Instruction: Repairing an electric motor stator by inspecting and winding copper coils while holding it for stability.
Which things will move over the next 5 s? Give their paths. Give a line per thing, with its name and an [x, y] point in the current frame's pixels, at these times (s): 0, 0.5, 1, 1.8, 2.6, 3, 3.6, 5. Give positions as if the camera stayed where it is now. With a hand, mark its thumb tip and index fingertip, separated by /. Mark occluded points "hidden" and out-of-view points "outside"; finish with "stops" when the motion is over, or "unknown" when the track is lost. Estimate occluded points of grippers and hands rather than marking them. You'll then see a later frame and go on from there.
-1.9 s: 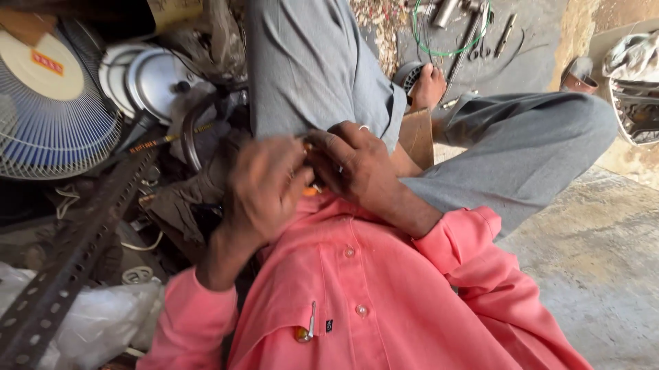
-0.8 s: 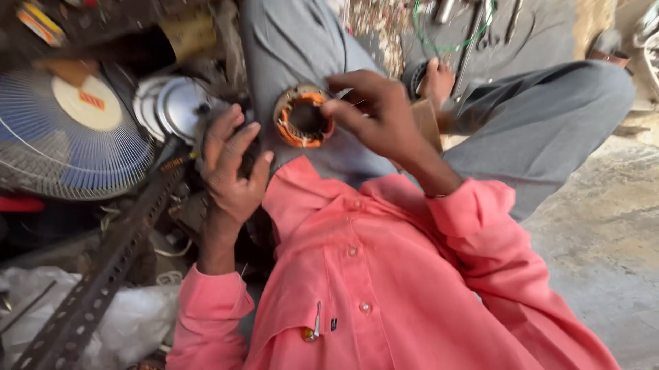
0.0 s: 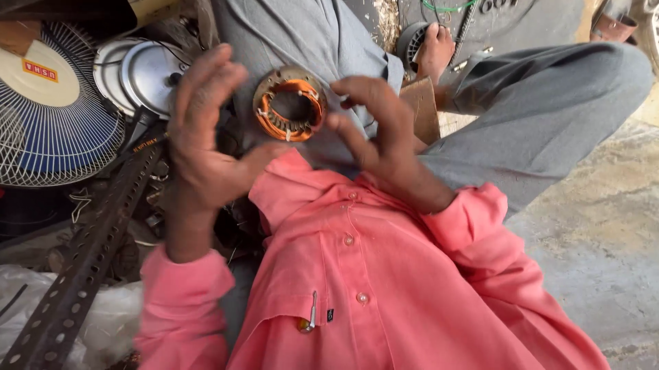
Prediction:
motor stator with copper coils: [289, 105] [280, 125] [272, 111] [260, 119] [269, 134] stops
left hand: [301, 160]/[260, 92] [284, 125]/[304, 56] [295, 157]/[272, 134] [286, 161]/[262, 139] [133, 123]/[109, 114] [137, 160]/[111, 150] [199, 189]/[179, 178] [224, 232]/[223, 229]
right hand: [327, 127]/[332, 95] [322, 131]/[305, 105] [308, 136]/[288, 126] [302, 158]/[282, 134] [428, 149]/[439, 143] [426, 150]/[430, 129] [459, 138]/[464, 118] [469, 158]/[474, 141]

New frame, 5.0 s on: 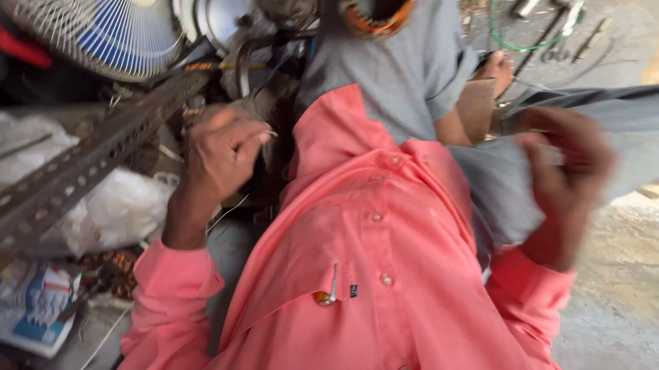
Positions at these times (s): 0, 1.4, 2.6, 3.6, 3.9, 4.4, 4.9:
thin white binding thread: [235, 206] hidden [374, 67] [373, 64] hidden hidden hidden
left hand: [265, 134]/[265, 130] [366, 41]/[364, 36] [381, 69]/[366, 66] [376, 70]/[371, 58] [378, 69]/[376, 52] [381, 62]/[376, 49] [380, 71]/[374, 65]
right hand: [521, 138]/[532, 119] [389, 59]/[388, 40] [398, 53]/[387, 44] [391, 70]/[383, 46] [385, 57]/[389, 43] [387, 59]/[386, 50] [395, 55]/[400, 44]

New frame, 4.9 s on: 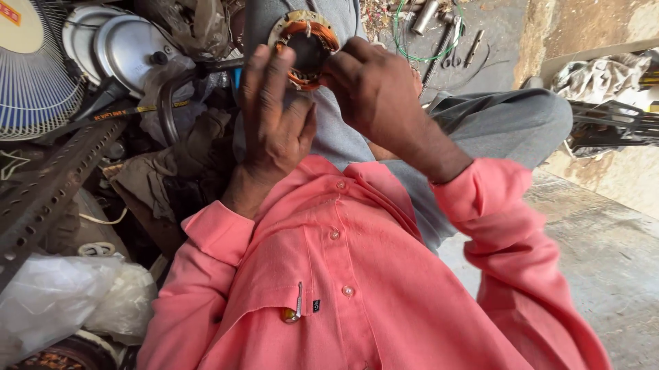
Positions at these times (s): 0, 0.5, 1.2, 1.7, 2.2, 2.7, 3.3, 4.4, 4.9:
motor stator with copper coils: [304, 49] [320, 35] [324, 35] [324, 36] [323, 37] [327, 37] stops
left hand: [311, 98]/[304, 93] [329, 65]/[323, 60] [335, 63]/[326, 60] [329, 67]/[321, 64] [329, 65]/[324, 61] [332, 57]/[327, 53] [335, 74]/[327, 66] [332, 82]/[332, 76] [336, 74]/[337, 64]
right hand: [323, 83]/[326, 72] [335, 80]/[335, 76] [333, 77]/[331, 72] [338, 78]/[344, 70] [338, 77]/[338, 73] [338, 78]/[335, 81] [340, 83]/[346, 79] [339, 83]/[333, 86] [335, 86]/[336, 77]

